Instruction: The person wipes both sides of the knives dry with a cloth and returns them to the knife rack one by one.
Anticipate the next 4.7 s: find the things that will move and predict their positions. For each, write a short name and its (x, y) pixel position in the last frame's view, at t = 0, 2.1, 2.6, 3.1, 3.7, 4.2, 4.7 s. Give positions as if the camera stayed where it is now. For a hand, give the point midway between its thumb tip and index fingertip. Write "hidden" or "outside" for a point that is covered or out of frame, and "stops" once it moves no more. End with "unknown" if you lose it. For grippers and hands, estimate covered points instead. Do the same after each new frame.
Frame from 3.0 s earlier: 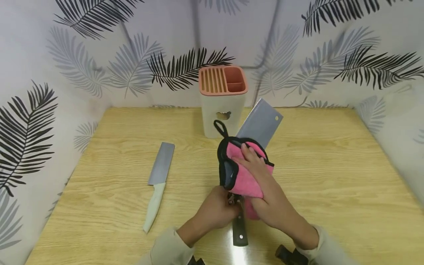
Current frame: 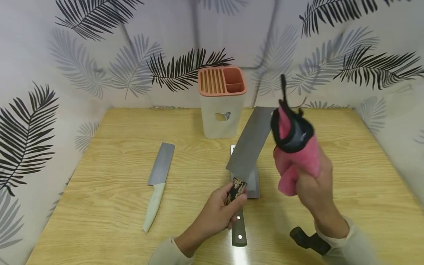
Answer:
cleaver with worn black handle: (244, 160) (245, 167) (250, 165) (238, 160) (246, 126) (247, 167) (244, 157)
pink cloth with black trim: (295, 149) (265, 151) (320, 107) (279, 152) (246, 162) (283, 134) (280, 158)
left hand: (245, 189) (243, 199) (242, 194) (235, 184) (234, 197) (236, 206) (236, 197)
right hand: (282, 153) (258, 153) (311, 111) (268, 153) (242, 164) (274, 127) (271, 155)

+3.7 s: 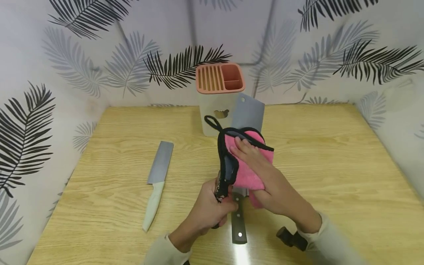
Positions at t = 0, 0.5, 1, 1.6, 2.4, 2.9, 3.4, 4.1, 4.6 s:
cleaver with worn black handle: (245, 124) (247, 165) (248, 154) (254, 120) (256, 170) (255, 168) (252, 126) (243, 166) (227, 173)
pink cloth with black trim: (245, 160) (282, 132) (279, 156) (247, 156) (309, 117) (304, 134) (292, 132) (280, 130) (298, 127)
left hand: (234, 195) (235, 204) (235, 195) (234, 200) (238, 208) (237, 208) (234, 197) (227, 207) (220, 195)
right hand: (241, 162) (273, 125) (269, 153) (242, 156) (292, 119) (286, 137) unknown

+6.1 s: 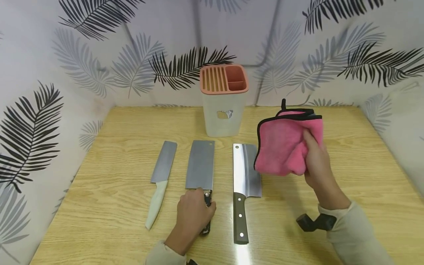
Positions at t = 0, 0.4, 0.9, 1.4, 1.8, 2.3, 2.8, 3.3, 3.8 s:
knife with cream handle: (160, 179) (160, 179) (161, 180) (163, 168) (202, 165) (229, 132) (235, 181) (228, 168) hidden
pink cloth with black trim: (288, 143) (278, 146) (276, 148) (274, 146) (273, 147) (222, 169) (261, 133) (282, 145) (223, 171)
left hand: (210, 198) (194, 190) (166, 194) (179, 180) (215, 182) (228, 182) (236, 202) (234, 192) unknown
right hand: (294, 129) (281, 138) (285, 139) (280, 139) (274, 141) (227, 174) (257, 141) (267, 155) (228, 178)

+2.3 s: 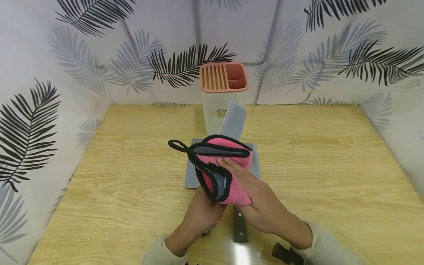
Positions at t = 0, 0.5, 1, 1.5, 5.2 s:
knife with cream handle: (229, 131) (235, 180) (228, 168) hidden hidden
pink cloth with black trim: (222, 169) (261, 132) (283, 144) (223, 171) (237, 168)
left hand: (228, 181) (236, 202) (234, 191) unknown
right hand: (227, 173) (257, 140) (267, 154) (228, 177) (237, 175)

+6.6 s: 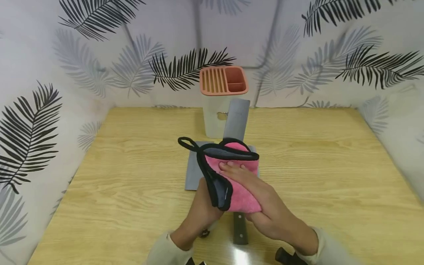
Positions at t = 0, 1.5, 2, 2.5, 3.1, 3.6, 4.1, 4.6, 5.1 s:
knife with cream handle: (234, 132) hidden (244, 182) (245, 182) (200, 168) (169, 169) (167, 171) (170, 175) (170, 175)
pink cloth with black trim: (231, 175) (228, 173) (261, 138) (293, 124) (315, 123) (317, 122) (312, 145) (316, 150) (316, 150)
right hand: (233, 180) (230, 182) (258, 139) (288, 123) (313, 115) (315, 125) (296, 147) (276, 152) (248, 173)

